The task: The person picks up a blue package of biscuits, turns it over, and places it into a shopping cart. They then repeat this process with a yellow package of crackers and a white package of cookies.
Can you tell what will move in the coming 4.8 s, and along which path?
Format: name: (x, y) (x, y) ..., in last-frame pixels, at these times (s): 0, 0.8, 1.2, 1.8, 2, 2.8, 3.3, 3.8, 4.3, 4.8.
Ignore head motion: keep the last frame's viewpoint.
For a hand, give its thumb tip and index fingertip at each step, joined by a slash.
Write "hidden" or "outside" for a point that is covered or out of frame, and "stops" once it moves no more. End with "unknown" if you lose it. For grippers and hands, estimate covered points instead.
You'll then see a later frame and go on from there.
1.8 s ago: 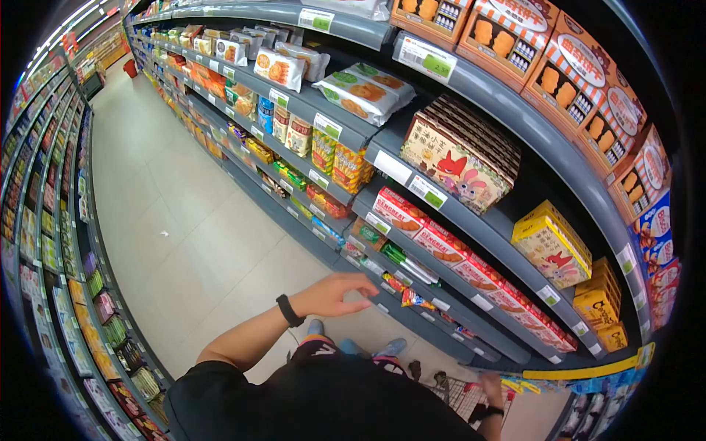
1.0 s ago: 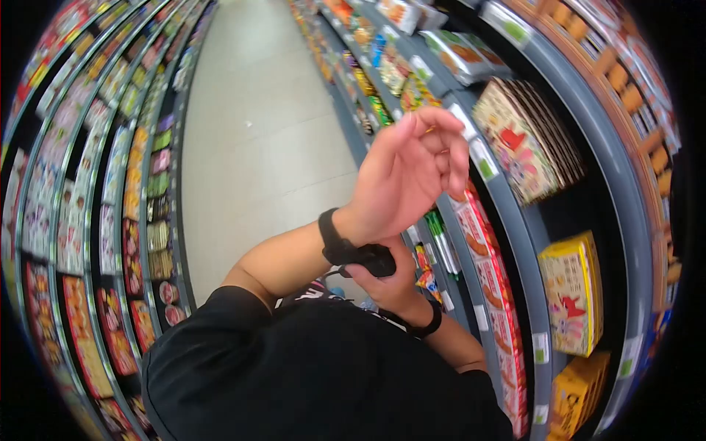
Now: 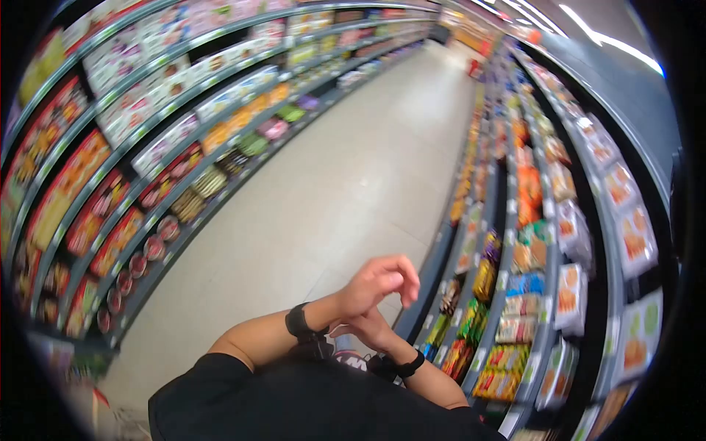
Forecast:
left hand: (400, 277)/(413, 283) (343, 393)/(350, 382) (277, 432)/(283, 424) (240, 393)/(246, 384) (244, 377)/(249, 370) (159, 392)/(160, 387) (178, 406)/(180, 402) (274, 385)/(278, 382) (270, 385)/(274, 383) (254, 316)/(261, 316)
right hand: (343, 314)/(331, 312) (309, 411)/(303, 414) (286, 438)/(285, 440) (280, 437)/outside (271, 428)/(273, 433) (181, 406)/(182, 408) (173, 398)/(173, 398) (288, 369)/(284, 368) (296, 379)/(292, 378) (312, 348)/(309, 348)

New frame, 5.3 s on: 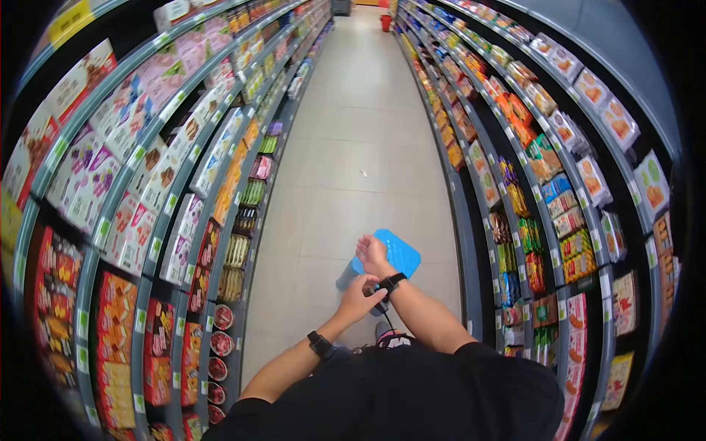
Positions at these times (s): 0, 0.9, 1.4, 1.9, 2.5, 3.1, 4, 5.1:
left hand: (385, 292)/(378, 282) (465, 231)/(464, 235) (484, 241)/(485, 242) (484, 259)/(483, 261) (485, 245)/(490, 248) (466, 251)/(469, 256) (532, 428)/(525, 434) (564, 432)/(561, 438)
right hand: (366, 235)/(363, 236) (424, 222)/(423, 223) (436, 241)/(436, 241) (440, 246)/(439, 246) (454, 233)/(454, 233) (501, 250)/(501, 249) (491, 425)/(490, 423) (552, 419)/(548, 421)

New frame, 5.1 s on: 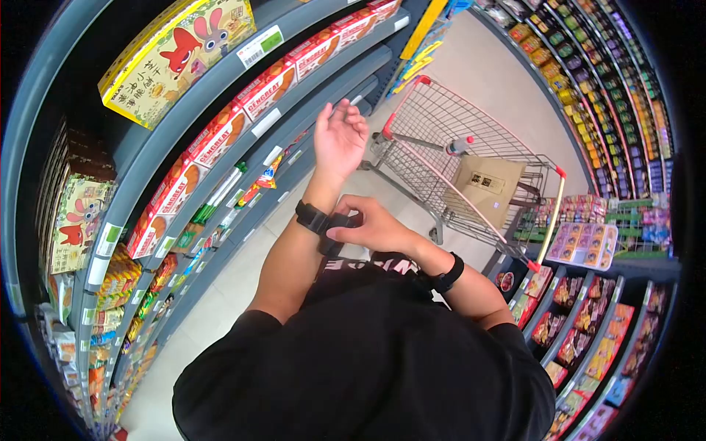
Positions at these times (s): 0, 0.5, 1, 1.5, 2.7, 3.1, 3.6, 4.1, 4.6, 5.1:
metal shopping cart with red trim: (469, 176) (470, 155) (440, 137) (385, 162) (315, 229) (302, 231) (267, 326) (278, 310) (290, 328) (286, 349)
left hand: (329, 104)/(343, 102) (303, 270)/(303, 274) (378, 324)/(380, 322) (371, 359)/(361, 357) (247, 420)/(248, 411) (238, 434)/(238, 425) outside (207, 440)/(206, 431) (185, 429)/(186, 420) (180, 427)/(182, 418)
right hand: (332, 235)/(332, 221) (422, 165)/(422, 159) (412, 165)/(414, 160) (381, 206)/(387, 205) (290, 281)/(296, 286) (286, 282)/(292, 286) (243, 349)/(250, 341) (243, 320)/(250, 321) (245, 318)/(244, 320) (235, 328)/(238, 330)

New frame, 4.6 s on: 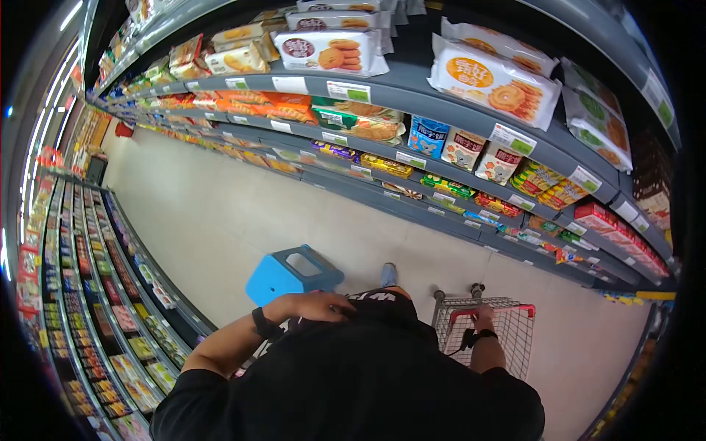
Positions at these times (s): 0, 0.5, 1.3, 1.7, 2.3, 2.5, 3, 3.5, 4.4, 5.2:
metal shopping cart with red trim: (491, 347) (478, 357) (438, 385) (432, 395) (441, 392) (443, 393) (457, 406) (460, 412) (436, 401) (504, 384)
left hand: (345, 320)/(354, 311) (344, 313)/(356, 305) (304, 274)/(314, 279) (311, 263)/(314, 264) (357, 299)/(358, 297) (365, 318)/(368, 315) (328, 302)/(330, 298) (268, 296)/(272, 296) (278, 265)/(281, 266) (364, 281)/(367, 281)
right hand: (482, 305)/(480, 305) (472, 302)/(470, 304) (416, 406)/(416, 404) outside outside outside (479, 407)/(479, 404) (448, 354)/(452, 355) (396, 361)/(391, 368) (430, 312)/(425, 308)

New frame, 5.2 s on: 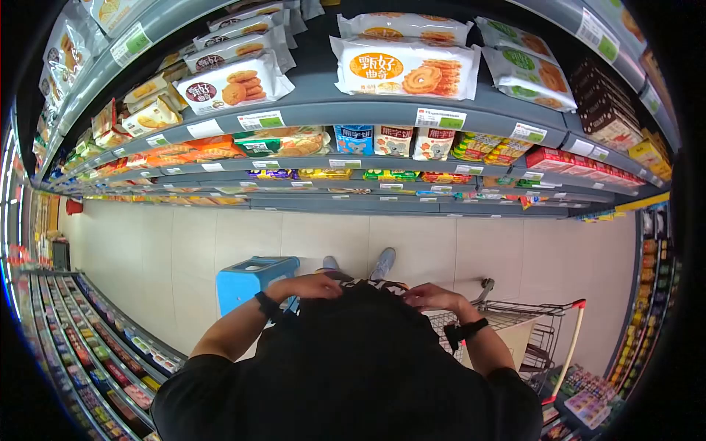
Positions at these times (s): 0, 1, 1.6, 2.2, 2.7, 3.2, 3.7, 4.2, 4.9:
left hand: (337, 296)/(340, 293) (414, 310)/(408, 308) (421, 333)/(409, 313) (420, 340)/(411, 325) (421, 344)/(415, 329) (422, 346)/(414, 333) (426, 360)/(415, 342) (421, 362)/(411, 347) (414, 367)/(405, 352)
right hand: (411, 302)/(405, 300) (414, 299)/(412, 298) (439, 288)/(441, 289) (423, 311)/(423, 308) (428, 307)/(424, 306) (426, 288)/(423, 292) (427, 289)/(419, 294) (417, 360)/(405, 346) (399, 341)/(390, 334)

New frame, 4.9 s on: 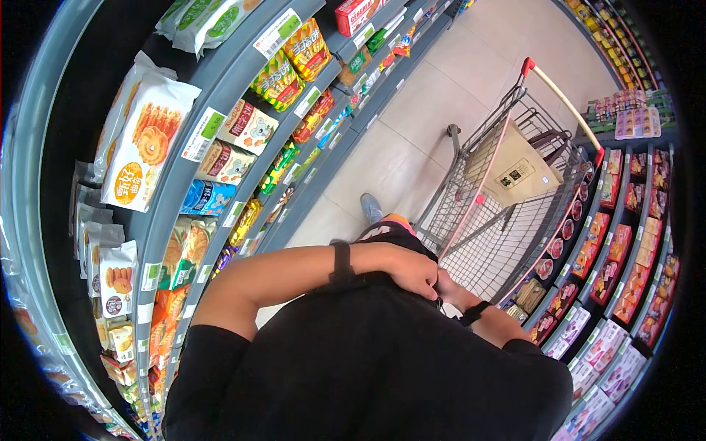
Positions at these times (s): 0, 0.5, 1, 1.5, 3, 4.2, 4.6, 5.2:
left hand: (434, 300)/(418, 293) (411, 286)/(392, 282) (304, 321)/(302, 329) (313, 339)/(310, 331) (328, 352)/(338, 348) (367, 349)/(371, 346) (286, 333)/(290, 326) (310, 338)/(309, 329)
right hand: (424, 269)/(413, 271) (427, 272)/(418, 276) (311, 323)/(309, 315) (301, 362)/(304, 345) (292, 365)/(301, 355) (292, 344)/(298, 338) (318, 297)/(323, 292) (352, 294)/(357, 292)

